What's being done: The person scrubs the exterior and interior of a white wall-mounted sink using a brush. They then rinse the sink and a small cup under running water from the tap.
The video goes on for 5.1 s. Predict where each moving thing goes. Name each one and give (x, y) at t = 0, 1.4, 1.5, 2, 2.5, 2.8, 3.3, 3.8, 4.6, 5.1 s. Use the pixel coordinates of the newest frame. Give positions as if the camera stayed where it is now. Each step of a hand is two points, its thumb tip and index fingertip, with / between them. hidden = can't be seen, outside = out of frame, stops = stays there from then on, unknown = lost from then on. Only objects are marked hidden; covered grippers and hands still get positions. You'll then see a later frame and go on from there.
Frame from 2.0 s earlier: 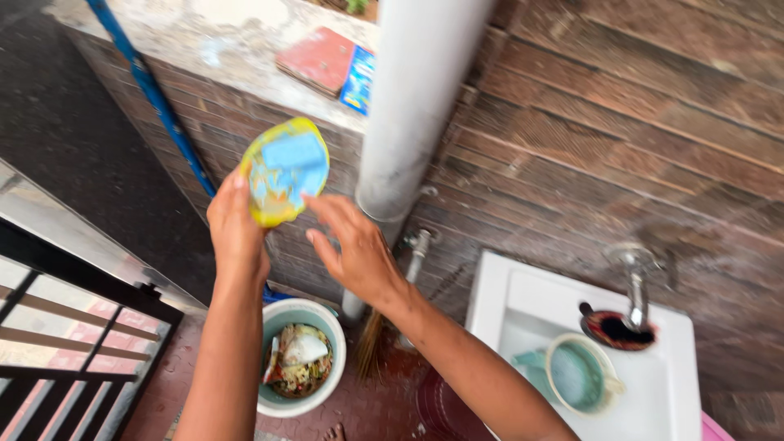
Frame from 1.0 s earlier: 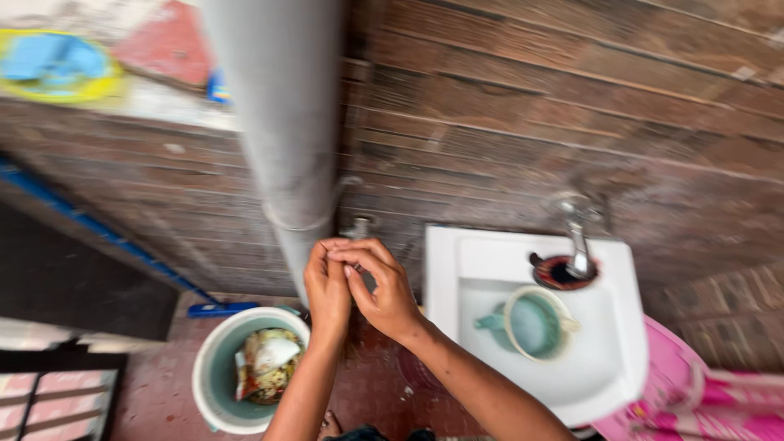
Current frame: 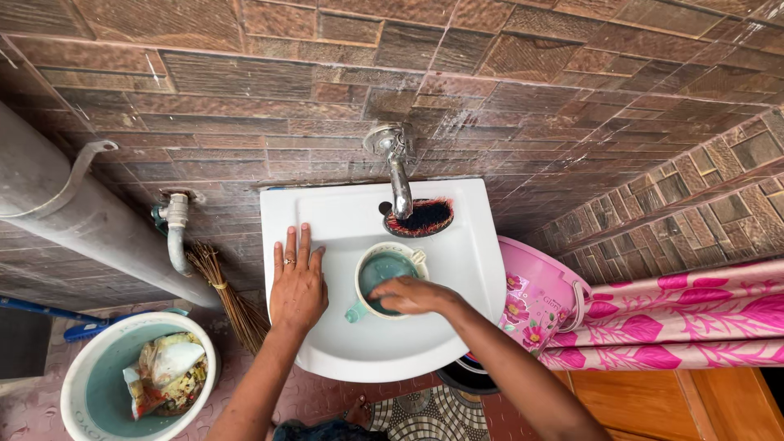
teal plastic mug with cream rim: (390, 279) (512, 292) (508, 297) (406, 298) (462, 299) (494, 237) (531, 254) (501, 342) (400, 279) (400, 279)
left hand: (315, 274)/(316, 244) (456, 341)/(451, 313) (439, 355)/(435, 324) (321, 294)/(332, 249) (362, 251)/(356, 205) (368, 250)/(359, 206) (389, 291)/(384, 239) (460, 286)/(436, 251) (388, 345)/(381, 313) (336, 325)/(318, 337)
right hand: (385, 302)/(375, 299) (511, 314)/(523, 292) (509, 319)/(519, 296) (400, 317)/(419, 297) (459, 294)/(465, 279) (506, 240)/(514, 231) (541, 218)/(540, 212) (513, 308)/(507, 293) (418, 320)/(415, 295) (442, 248)/(427, 208)

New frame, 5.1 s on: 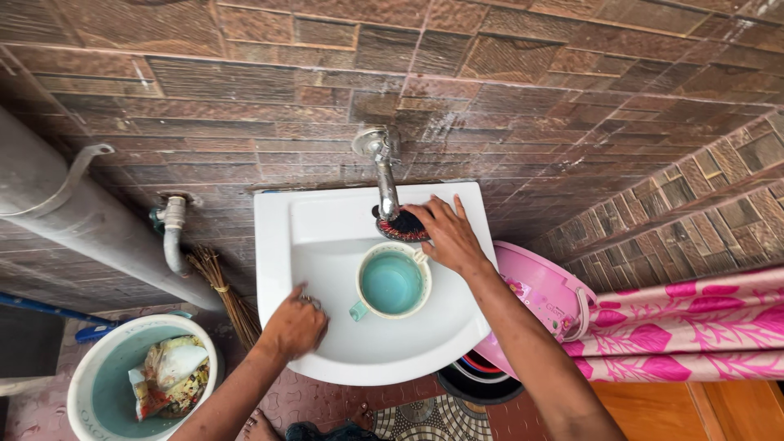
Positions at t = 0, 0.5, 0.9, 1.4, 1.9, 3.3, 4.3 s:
red and black scrub brush: (407, 224) (365, 268) (93, 276) outside outside hidden hidden
chrome tap handle: (392, 145) (392, 145) (392, 145) (392, 145) (392, 145) (411, 153) (406, 142)
left hand: (318, 322)/(301, 335) (302, 273)/(307, 259) (23, 259)/(66, 235) outside outside (434, 168)/(431, 148) (368, 236)/(375, 208)
right hand: (424, 245)/(408, 205) (374, 284)/(369, 247) (136, 320)/(60, 302) outside outside (381, 290)/(375, 274) (373, 225)/(378, 241)

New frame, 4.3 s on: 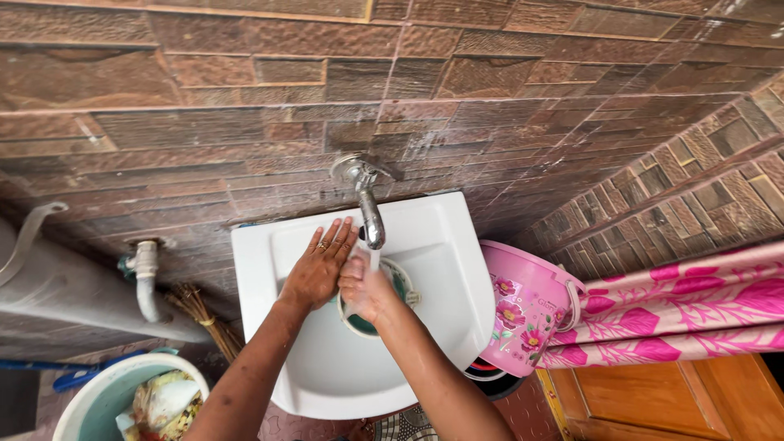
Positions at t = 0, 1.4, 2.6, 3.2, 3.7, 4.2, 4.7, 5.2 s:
left hand: (352, 266)/(357, 236) (312, 383)/(307, 362) (292, 306)/(302, 293) (274, 296)/(286, 270) (277, 296)/(290, 271) (274, 299)/(290, 275) (283, 301)/(295, 267) (291, 306)/(295, 264)
right hand: (357, 252)/(363, 268) (362, 268)/(375, 292) (317, 374)/(328, 339) (287, 360)/(303, 324) (277, 383)/(300, 345) (371, 372)/(385, 333) (347, 386)/(352, 360) (338, 384)/(346, 365)

